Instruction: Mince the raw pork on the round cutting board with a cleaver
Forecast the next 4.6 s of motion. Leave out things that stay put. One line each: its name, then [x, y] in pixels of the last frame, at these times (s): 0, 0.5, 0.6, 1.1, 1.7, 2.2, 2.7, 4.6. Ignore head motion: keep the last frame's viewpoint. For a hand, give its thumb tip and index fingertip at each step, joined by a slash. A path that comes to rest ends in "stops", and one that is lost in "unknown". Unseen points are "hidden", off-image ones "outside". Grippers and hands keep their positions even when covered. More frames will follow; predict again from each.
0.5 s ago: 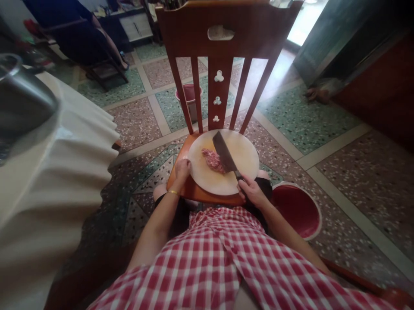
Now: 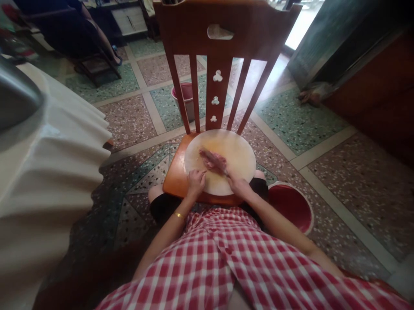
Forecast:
steel cleaver: [214, 162] [213, 158] [211, 161] [208, 128] [213, 160] [204, 150] [200, 146] [209, 163]
left hand: [204, 176]/[207, 171] [196, 175]/[199, 173] [195, 175]/[199, 173] [192, 174]/[195, 171] [191, 174]/[195, 172] [190, 174]/[193, 171] stops
right hand: [228, 178]/[226, 167] [224, 175]/[222, 171] [223, 178]/[221, 173] [227, 171]/[225, 157] [227, 178]/[224, 166] [222, 176]/[220, 163] [221, 174]/[218, 161] [224, 177]/[221, 165]

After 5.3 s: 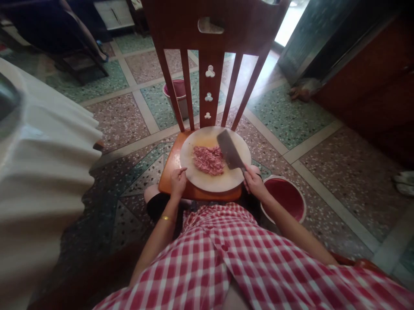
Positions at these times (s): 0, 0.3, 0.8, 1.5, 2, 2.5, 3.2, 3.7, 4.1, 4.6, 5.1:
steel cleaver: [230, 151] [229, 151] [212, 161] [205, 136] [209, 156] [219, 155] [204, 148] [210, 163] [207, 164] [210, 145] [217, 146]
right hand: [246, 173]/[244, 165] [239, 166]/[239, 161] [235, 174]/[229, 166] [220, 138]/[223, 145] [228, 152]/[229, 149] [245, 172]/[242, 167] [222, 174]/[220, 162] [224, 179]/[219, 168] [223, 181]/[218, 170] [229, 176]/[226, 163] [232, 172]/[230, 161]

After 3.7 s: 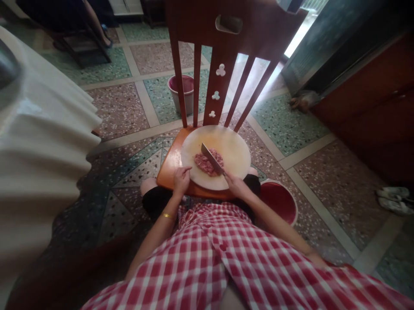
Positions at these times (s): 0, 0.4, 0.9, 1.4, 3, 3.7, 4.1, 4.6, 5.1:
steel cleaver: [212, 159] [210, 161] [215, 141] [221, 143] [226, 154] [230, 157] [232, 157] [221, 156] [216, 155]
left hand: [187, 170]/[191, 167] [187, 170]/[191, 167] [188, 169]/[192, 166] [189, 168]/[193, 166] [211, 167]/[209, 166] unknown
right hand: [225, 177]/[221, 166] [224, 179]/[219, 167] [231, 174]/[229, 161] [234, 170]/[232, 159] [240, 177]/[236, 169] [242, 182]/[237, 173] [243, 182]/[239, 173] [233, 174]/[230, 162] [228, 176]/[225, 164]

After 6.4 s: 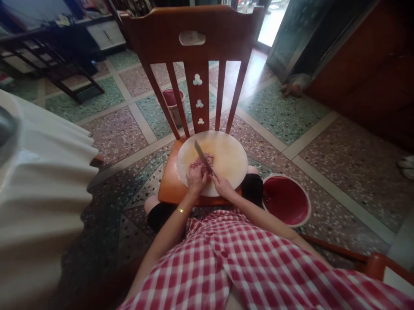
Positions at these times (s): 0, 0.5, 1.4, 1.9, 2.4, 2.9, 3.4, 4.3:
steel cleaver: hidden [199, 147] [205, 166] [206, 148] [205, 138] [213, 161] [209, 148] [201, 152]
left hand: [207, 173]/[203, 169] [199, 178]/[199, 177] [193, 179]/[194, 176] [194, 178]/[196, 175] [194, 178]/[196, 175] [195, 177]/[196, 174] [194, 177]/[195, 174] [197, 174]/[197, 172]

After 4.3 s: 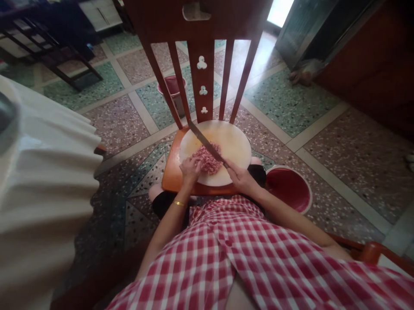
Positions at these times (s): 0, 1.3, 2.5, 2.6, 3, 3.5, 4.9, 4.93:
steel cleaver: [204, 141] [213, 152] [203, 134] [207, 154] [209, 153] [210, 141] [197, 159] [198, 160]
left hand: [200, 163]/[199, 161] [172, 170]/[179, 170] [177, 168]/[184, 169] [177, 169]/[184, 170] [181, 166]/[187, 168] [181, 166]/[187, 168] [178, 167]/[184, 168] [177, 167]/[184, 168]
right hand: [228, 172]/[222, 159] [230, 161]/[226, 157] [222, 166]/[218, 153] [222, 168]/[218, 157] [223, 167]/[218, 156] [226, 162]/[223, 151] [215, 173]/[210, 162] [216, 174]/[211, 163]

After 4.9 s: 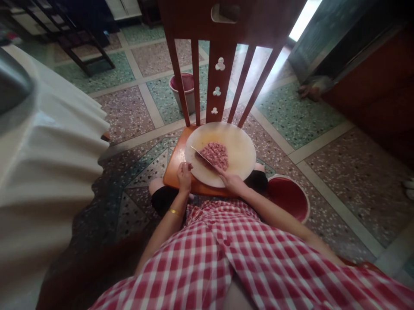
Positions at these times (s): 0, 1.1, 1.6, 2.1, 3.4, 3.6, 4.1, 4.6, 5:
steel cleaver: [204, 158] [216, 156] [218, 150] [221, 126] [229, 148] [234, 144] [228, 130] [224, 151] [223, 156]
right hand: [221, 174]/[217, 164] [229, 169]/[226, 160] [231, 168]/[227, 159] [237, 162]/[234, 151] [240, 166]/[237, 158] [244, 166]/[241, 158] [239, 164]/[235, 155] [236, 168]/[233, 160] [234, 171]/[231, 163]

